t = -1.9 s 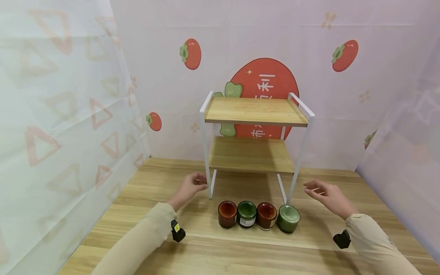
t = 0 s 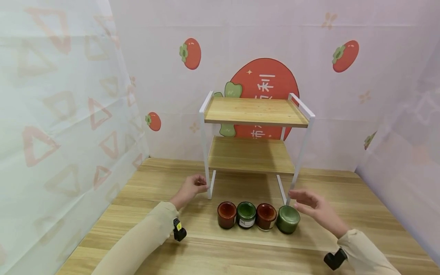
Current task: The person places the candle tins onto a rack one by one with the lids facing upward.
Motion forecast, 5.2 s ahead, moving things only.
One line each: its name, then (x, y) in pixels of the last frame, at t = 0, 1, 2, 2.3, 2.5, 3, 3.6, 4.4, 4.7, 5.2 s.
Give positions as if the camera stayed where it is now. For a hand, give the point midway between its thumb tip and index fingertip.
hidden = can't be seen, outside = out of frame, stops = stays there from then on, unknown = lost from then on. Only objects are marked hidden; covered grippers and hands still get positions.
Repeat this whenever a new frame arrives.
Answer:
green candle jar with black lid: (288, 219) (288, 219) (288, 220) (288, 219) (288, 219) (288, 219) (291, 219) (286, 195) (283, 196) (281, 200)
right hand: (293, 200) (287, 217) (287, 219) (288, 221) (288, 222) (287, 222) (290, 221) (285, 194) (281, 194) (278, 193)

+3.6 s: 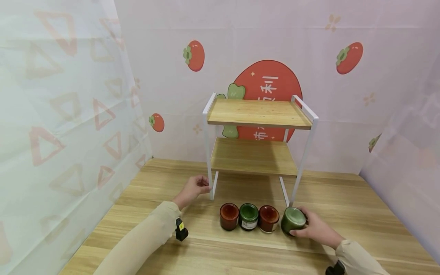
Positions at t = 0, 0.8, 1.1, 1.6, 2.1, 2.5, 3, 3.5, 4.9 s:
green candle jar with black lid: (294, 221) (289, 197) (286, 198) (284, 202) (281, 201) (278, 202) (277, 198) (277, 190) (251, 103)
right hand: (292, 223) (287, 195) (284, 196) (281, 195) (278, 198) (276, 199) (277, 195) (278, 186) (252, 94)

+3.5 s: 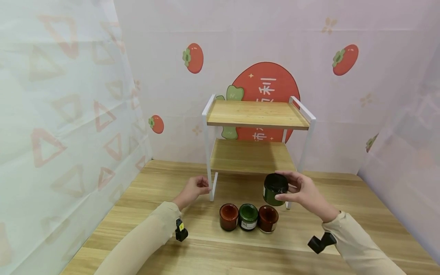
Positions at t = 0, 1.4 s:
green candle jar with black lid: (276, 189) (250, 104)
right hand: (276, 186) (250, 95)

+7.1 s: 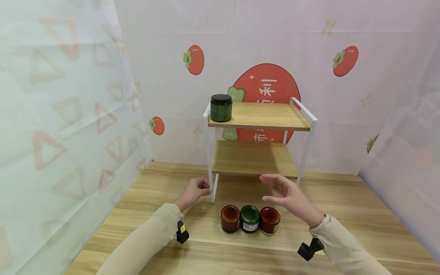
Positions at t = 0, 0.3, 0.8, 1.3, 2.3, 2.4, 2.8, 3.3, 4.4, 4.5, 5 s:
amber candle jar with silver lid: (269, 221) (269, 221) (269, 221) (269, 221) (269, 220) (269, 220) (270, 219) (271, 215) (272, 194) stops
right hand: (263, 189) (266, 201) (270, 211) (269, 216) (269, 222) (269, 222) (269, 222) (272, 217) (272, 190) stops

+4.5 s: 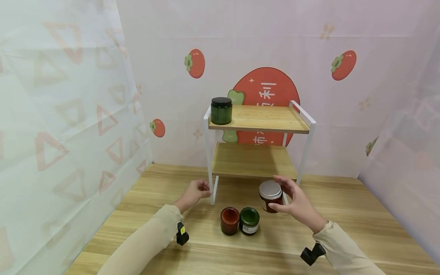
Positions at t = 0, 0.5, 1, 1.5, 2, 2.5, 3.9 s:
amber candle jar with silver lid: (271, 196) (270, 196) (268, 194) (268, 188) (268, 169) (266, 133) (249, 99)
right hand: (272, 192) (272, 194) (271, 192) (270, 184) (271, 165) (269, 128) (251, 93)

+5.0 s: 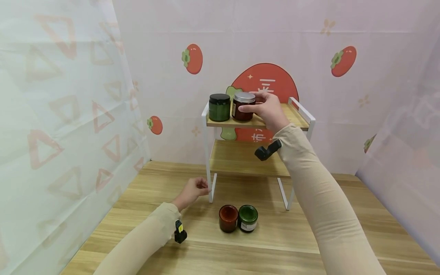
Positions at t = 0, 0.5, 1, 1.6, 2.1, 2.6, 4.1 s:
right hand: (244, 99) (241, 101) (242, 101) (243, 101) (243, 98) (246, 93) (263, 129)

